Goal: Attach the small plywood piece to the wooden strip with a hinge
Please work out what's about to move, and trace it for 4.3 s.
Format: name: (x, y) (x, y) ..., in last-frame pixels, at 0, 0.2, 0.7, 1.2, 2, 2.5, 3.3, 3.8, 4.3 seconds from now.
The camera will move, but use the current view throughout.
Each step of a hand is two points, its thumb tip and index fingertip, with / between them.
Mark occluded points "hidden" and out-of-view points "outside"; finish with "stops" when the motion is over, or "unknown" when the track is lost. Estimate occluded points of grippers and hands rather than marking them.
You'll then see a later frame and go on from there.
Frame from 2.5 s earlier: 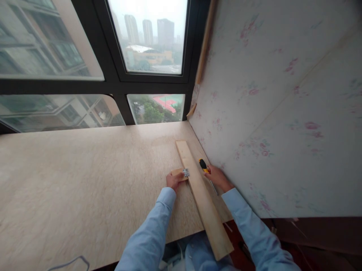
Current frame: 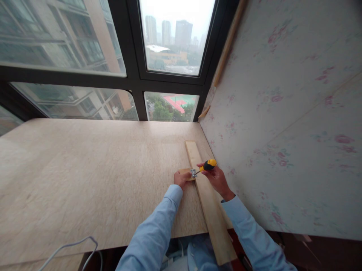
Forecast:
yellow and black screwdriver: (205, 167) (204, 170) (205, 166) (206, 165) (203, 164) (205, 165) (206, 163) (205, 164) (213, 163)
right hand: (202, 171)/(201, 165) (200, 174)/(199, 168) (200, 170)/(204, 165) (203, 166)/(205, 156) (202, 166)/(205, 154) (202, 167)/(204, 154) (201, 166)/(206, 154) (198, 166)/(203, 154) (208, 159)/(214, 156)

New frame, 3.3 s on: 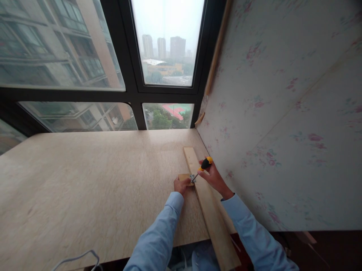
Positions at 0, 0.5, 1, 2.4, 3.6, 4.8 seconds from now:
yellow and black screwdriver: (203, 167) (202, 168) (209, 167) (215, 183) (217, 175) hidden
small plywood piece with metal hinge: (186, 179) (186, 179) (186, 180) (199, 176) (205, 174) (205, 173)
long wooden strip: (207, 204) (207, 204) (207, 204) (207, 204) (214, 198) (209, 194)
left hand: (191, 178)/(187, 176) (190, 178)/(187, 176) (191, 178)/(187, 176) (210, 192)/(210, 181) (209, 204)/(204, 187) (177, 217)/(181, 215)
right hand: (198, 170)/(203, 159) (196, 171)/(200, 158) (205, 164)/(211, 160) (214, 188)/(215, 178) (220, 187)/(215, 173) (203, 177)/(206, 173)

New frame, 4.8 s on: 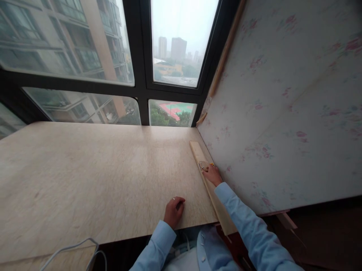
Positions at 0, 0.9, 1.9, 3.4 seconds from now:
small plywood piece with metal hinge: (205, 167) (205, 163) (194, 170) (194, 170)
right hand: (203, 171)/(205, 168) (205, 170)/(208, 160) (187, 186)/(185, 188) (183, 193)/(183, 197)

